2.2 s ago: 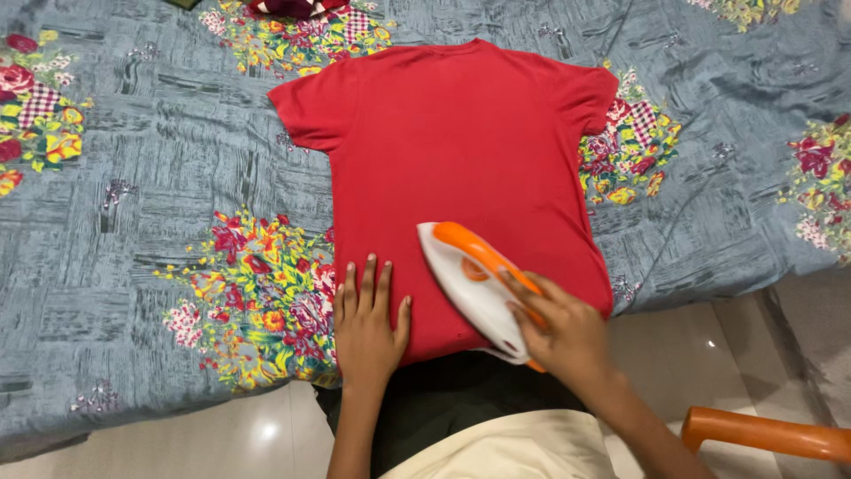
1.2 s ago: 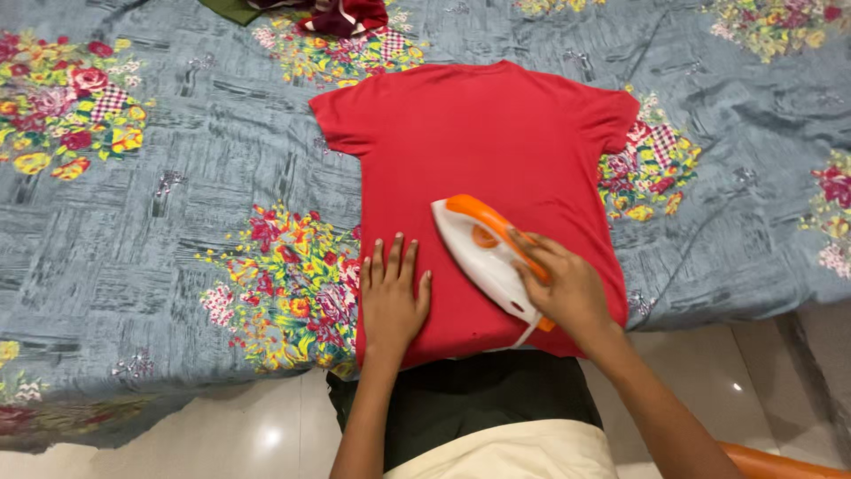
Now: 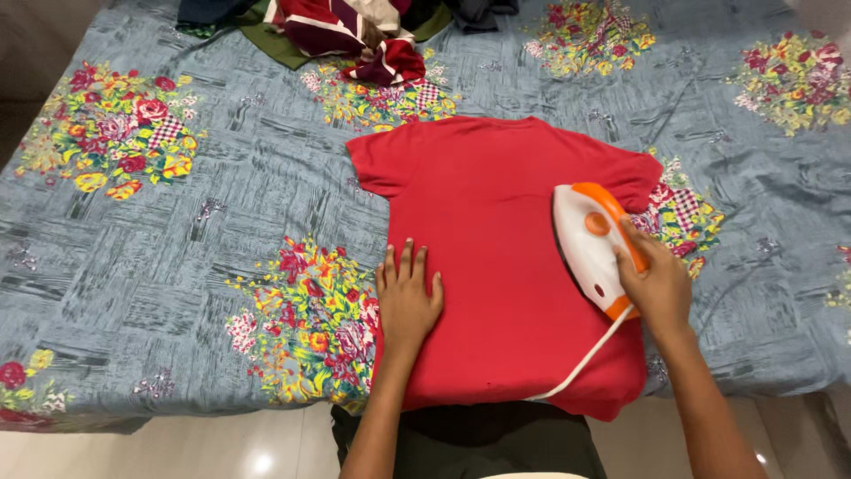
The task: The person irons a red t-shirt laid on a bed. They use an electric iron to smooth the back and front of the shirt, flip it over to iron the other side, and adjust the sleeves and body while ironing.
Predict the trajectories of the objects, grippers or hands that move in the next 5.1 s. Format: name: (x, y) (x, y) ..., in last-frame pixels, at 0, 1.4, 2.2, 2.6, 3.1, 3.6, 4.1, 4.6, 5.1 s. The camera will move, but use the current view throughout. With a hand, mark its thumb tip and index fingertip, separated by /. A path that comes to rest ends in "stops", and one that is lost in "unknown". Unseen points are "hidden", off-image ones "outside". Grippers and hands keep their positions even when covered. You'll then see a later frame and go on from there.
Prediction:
white and orange electric iron: (598, 249) (518, 231) (562, 213) (560, 168) (498, 205) (442, 142) (428, 196) (398, 148) (394, 178)
left hand: (435, 276)/(419, 249) (450, 230)/(439, 202) (445, 229)/(435, 202) (444, 229)/(434, 201) (443, 229)/(430, 203) (442, 228)/(426, 201) (414, 214)/(397, 197) (418, 209)/(393, 191) (399, 208)/(371, 189)
right hand: (613, 249)/(617, 219) (536, 227)/(533, 202) (582, 211)/(584, 183) (572, 161)/(571, 138) (512, 197)/(517, 166) (449, 131)/(459, 103) (430, 190)/(435, 146) (392, 127)/(406, 100) (395, 171)/(400, 137)

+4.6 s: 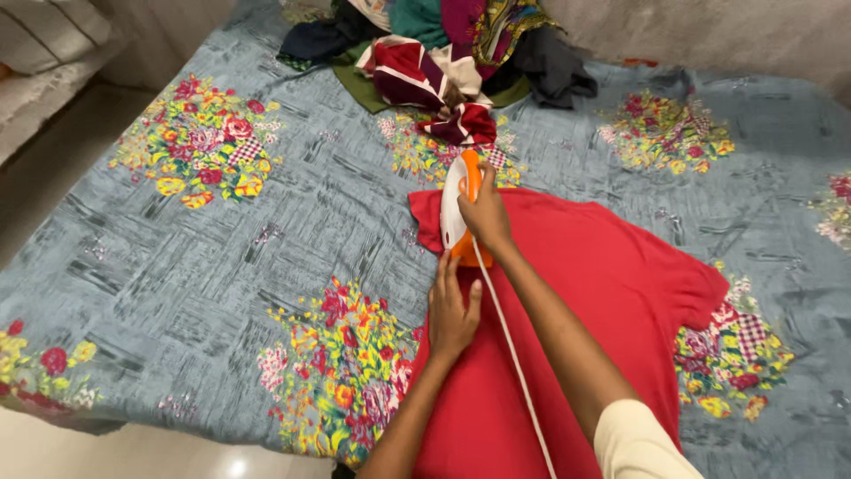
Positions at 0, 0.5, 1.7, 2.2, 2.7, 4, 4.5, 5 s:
white and orange electric iron: (464, 206) (454, 237) (526, 209) (594, 280) (600, 249) (672, 267) (734, 303) (831, 372)
left hand: (476, 281)/(452, 254) (457, 277)/(431, 249) (495, 293)/(467, 259) (498, 299)/(468, 260) (508, 296)/(481, 260) (601, 319)/(592, 282) stops
right hand: (463, 185)/(483, 161) (457, 231)/(470, 198) (529, 188)/(552, 170) (606, 267)/(616, 232) (608, 228)/(633, 208) (691, 247)/(718, 226) (768, 298)/(794, 267) (798, 312)/(813, 301)

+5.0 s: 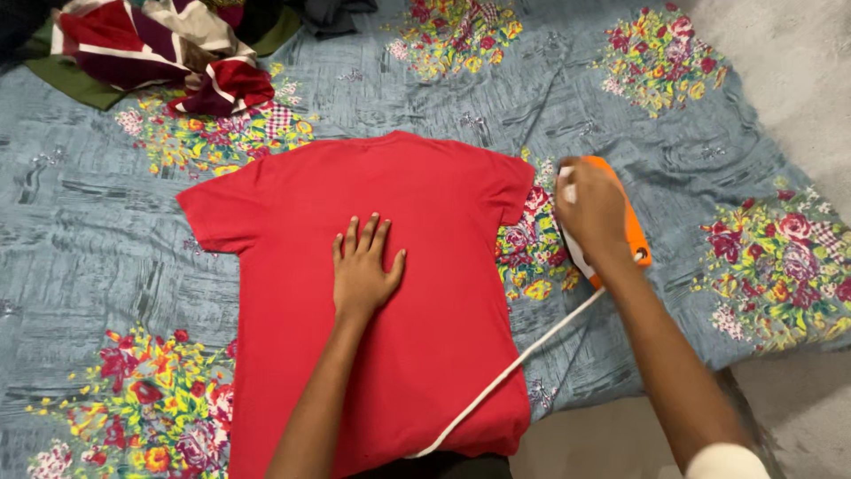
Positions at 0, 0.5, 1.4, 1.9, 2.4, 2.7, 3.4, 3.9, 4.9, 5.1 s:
white and orange electric iron: (602, 221) (606, 218) (606, 218) (593, 224) (577, 222) (486, 223) (481, 158) (512, 213) (635, 256) (651, 253)
right hand: (558, 180)/(567, 166) (524, 198)/(524, 191) (518, 149)/(521, 149) (584, 223)/(599, 206) (593, 249)/(599, 240) (497, 228)/(512, 198) (484, 154)/(491, 112) (523, 219)/(535, 180) (646, 265)/(667, 225) (645, 279)/(705, 247)

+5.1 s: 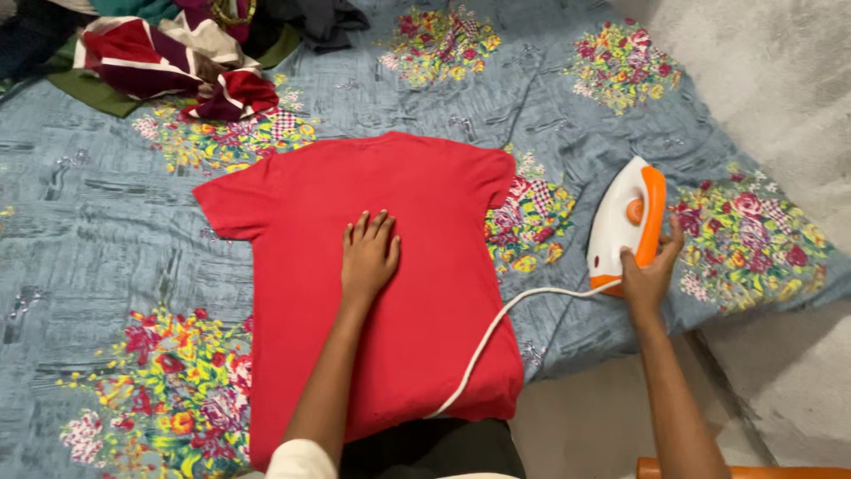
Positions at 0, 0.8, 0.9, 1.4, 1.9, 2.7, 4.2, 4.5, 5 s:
white and orange electric iron: (626, 226) (632, 194) (629, 179) (625, 215) (615, 204) (599, 219) stops
left hand: (397, 237)/(392, 216) (528, 422)/(531, 401) (525, 398)/(527, 371) (545, 429)/(549, 383) (445, 324)/(435, 294) (376, 292)/(358, 262) (296, 182)/(273, 158) (282, 175)/(258, 155) (274, 182)/(259, 172)
right hand: (622, 250)/(671, 215) (622, 234)/(637, 228) (608, 226)/(626, 218) (592, 242)/(604, 241) (592, 236)/(607, 224) (552, 297)/(580, 281) (410, 158)/(422, 143) (414, 156)/(423, 141) (415, 153)/(425, 142)

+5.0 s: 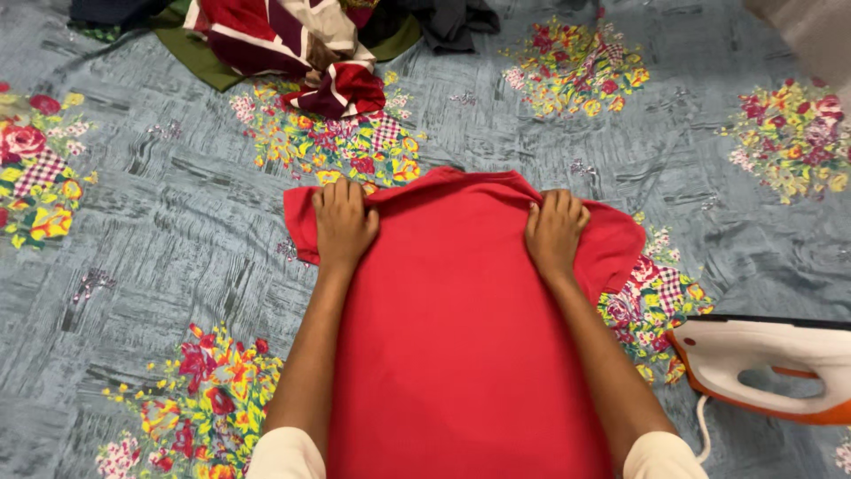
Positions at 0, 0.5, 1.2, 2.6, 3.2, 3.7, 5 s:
red t-shirt: (459, 346) (459, 341) (456, 368) outside outside outside hidden
left hand: (370, 210)/(357, 197) (372, 206)/(364, 197) (365, 199)/(356, 196) (411, 279)/(439, 269) (454, 460)/(396, 425) outside unknown
right hand: (532, 205)/(547, 195) (541, 213)/(553, 206) (584, 252)/(595, 242) (409, 393)/(358, 399) (780, 417)/(838, 441) unknown

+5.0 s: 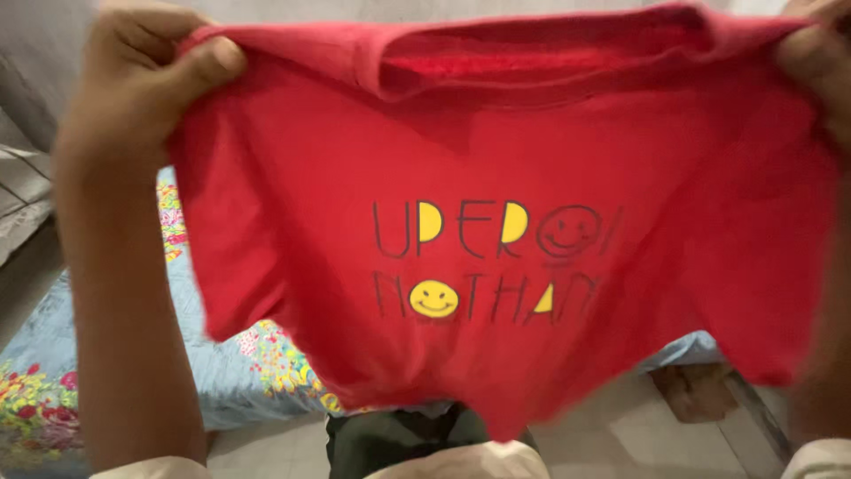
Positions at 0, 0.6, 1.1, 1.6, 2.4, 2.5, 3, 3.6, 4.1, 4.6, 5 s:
red t-shirt: (495, 246) (461, 269) (459, 277) (470, 312) (460, 320) (457, 316) (462, 295) (459, 299) (459, 299) (462, 294) (458, 290)
left hand: (224, 68)/(227, 75) (327, 124)/(306, 122) (368, 137)/(350, 142) (378, 170)/(359, 177) (376, 168)/(354, 173) (373, 170)/(350, 174) (380, 178)/(361, 176) (375, 182)/(353, 163) (373, 286)/(347, 267) (369, 318)/(352, 310) (345, 336)/(343, 334)
right hand: (739, 79)/(744, 85) (591, 81)/(591, 86) (506, 127)/(508, 128) (490, 161)/(498, 162) (483, 156)/(490, 156) (483, 156)/(490, 156) (468, 197)/(470, 175) (469, 205)/(471, 185) (472, 212)/(473, 197) (529, 327)/(550, 303) (569, 310)/(571, 306)

